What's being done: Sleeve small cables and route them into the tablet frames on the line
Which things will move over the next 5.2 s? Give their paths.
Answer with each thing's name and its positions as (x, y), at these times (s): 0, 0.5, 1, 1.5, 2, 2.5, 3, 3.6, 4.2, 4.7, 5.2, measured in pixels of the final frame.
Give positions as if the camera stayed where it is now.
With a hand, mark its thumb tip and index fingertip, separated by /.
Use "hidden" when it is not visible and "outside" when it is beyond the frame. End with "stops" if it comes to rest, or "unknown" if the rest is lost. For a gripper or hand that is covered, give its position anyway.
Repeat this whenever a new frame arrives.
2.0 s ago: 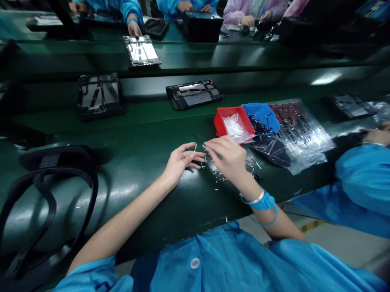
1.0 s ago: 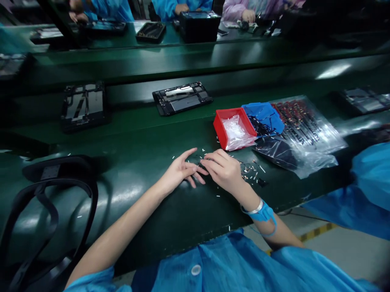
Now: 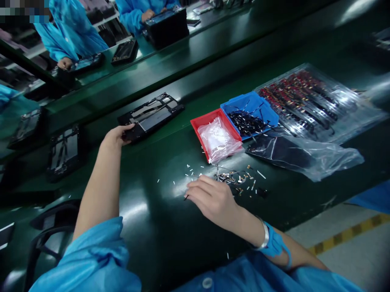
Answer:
open black tablet frame: (144, 160) (134, 221) (132, 256) (144, 238) (146, 230) (151, 225) (152, 225) (151, 229) (148, 236) (144, 133) (144, 132)
short thin black cable: (186, 197) (185, 196) (141, 238) (144, 226) (143, 223) (147, 221) (145, 215) (143, 226) (133, 221) (132, 130) hidden
short cable with gold tip: hidden hidden hidden hidden hidden hidden hidden hidden hidden (233, 204) (246, 211)
right hand: (189, 190)/(188, 198) (182, 189)/(186, 190) (134, 227)/(136, 218) (139, 215)/(139, 212) (140, 211)/(143, 210) (143, 209)/(145, 207) (143, 209)/(144, 208) (158, 214)/(160, 212) (173, 250)/(175, 222) (236, 206)/(236, 204) (249, 220)/(252, 232)

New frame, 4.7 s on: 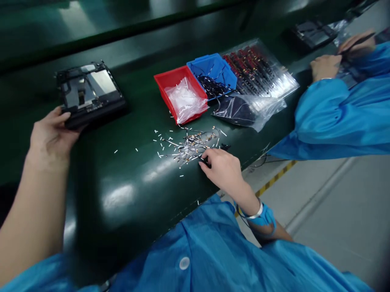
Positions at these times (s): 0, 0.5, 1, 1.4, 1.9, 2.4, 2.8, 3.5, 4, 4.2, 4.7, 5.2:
open black tablet frame: (90, 93) (85, 83) (85, 83) (85, 83) hidden hidden hidden hidden hidden hidden hidden hidden
short cable with gold tip: (201, 160) (212, 162) (220, 165) (212, 162) (212, 163) (211, 163) (210, 164) hidden hidden hidden (214, 163) (214, 163)
left hand: (73, 112)/(70, 100) (92, 103)/(63, 77) (207, 197)/(215, 175) (212, 196)/(212, 173) (211, 192)/(213, 174) (211, 193)/(214, 174) (211, 193)/(214, 173) (210, 192)/(214, 174) (210, 192)/(213, 174) (209, 192)/(212, 174) (211, 196)/(216, 182) (211, 197)/(216, 181)
right hand: (204, 161)/(203, 160) (214, 169)/(217, 178) (233, 156)/(228, 158) (227, 153)/(225, 156) (227, 152)/(221, 154) (223, 156)/(221, 159) (215, 162)/(211, 164) (222, 147)/(218, 148) (222, 130)/(223, 133) (236, 148)/(239, 151) (227, 153)/(222, 154) (228, 155)/(222, 151)

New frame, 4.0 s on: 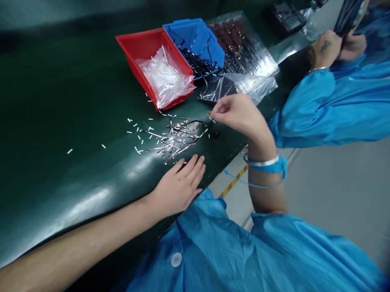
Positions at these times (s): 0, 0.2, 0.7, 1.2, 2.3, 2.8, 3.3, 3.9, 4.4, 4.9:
left hand: (202, 188)/(204, 166) (202, 187)/(203, 167) (204, 192)/(208, 175) stops
right hand: (210, 117)/(212, 119) (229, 135)/(232, 138) (217, 142)/(212, 144) (219, 144)/(212, 140) (213, 144)/(210, 144) (212, 145)/(209, 147) (209, 154)/(206, 156) (212, 159)/(203, 155) (213, 159)/(204, 155) (218, 160)/(207, 153)

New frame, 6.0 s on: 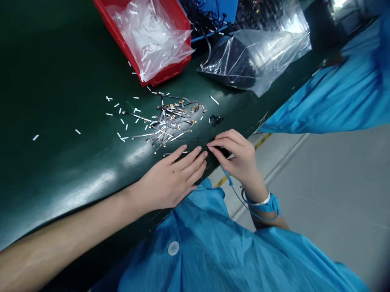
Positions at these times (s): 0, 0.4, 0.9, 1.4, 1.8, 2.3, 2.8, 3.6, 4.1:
short cable with gold tip: hidden hidden (183, 133) (194, 136) (194, 137) (195, 137) (192, 138) hidden hidden
left hand: (200, 184)/(206, 163) (199, 185)/(207, 163) (194, 171)/(195, 155) (193, 170)/(195, 152) (191, 170)/(195, 152) (189, 172)/(196, 153) (190, 171)/(196, 150) (191, 169)/(194, 148) (195, 170)/(198, 148)
right hand: (212, 145)/(207, 148) (213, 151)/(206, 151) (196, 131)/(189, 134) (222, 127)/(218, 128) (216, 131)/(210, 132) (213, 129)/(208, 131) (200, 140)/(194, 141) (195, 123)/(192, 122) (207, 129)/(203, 131)

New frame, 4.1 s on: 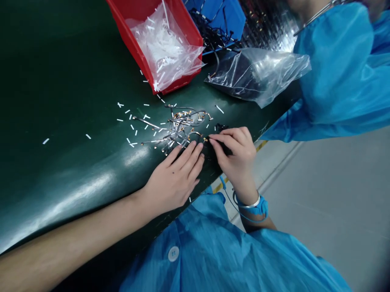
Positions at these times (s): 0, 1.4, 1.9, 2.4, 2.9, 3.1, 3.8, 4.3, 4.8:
right hand: (214, 137)/(209, 139) (224, 139)/(218, 138) (215, 138)/(211, 141) (211, 143)/(204, 142) (213, 139)/(207, 138) (209, 138)/(205, 141) (232, 136)/(228, 139) (212, 140)/(209, 143) (208, 149)/(201, 144)

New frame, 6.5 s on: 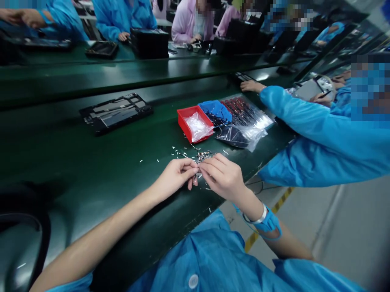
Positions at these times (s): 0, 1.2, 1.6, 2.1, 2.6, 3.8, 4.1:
open black tablet frame: (116, 112) (116, 112) (116, 112) (113, 119) (110, 126) (145, 199) (145, 198)
short thin black cable: (198, 165) (179, 148) (177, 148) (196, 138) (197, 143) (132, 205) (130, 204)
left hand: (202, 168)/(198, 175) (174, 152)/(183, 133) (178, 149)/(178, 131) unknown
right hand: (201, 167)/(199, 171) (188, 137)/(186, 142) (183, 142)/(178, 141) (202, 136)/(196, 132) (198, 139)/(197, 138) (126, 200)/(134, 190) (124, 195)/(126, 189)

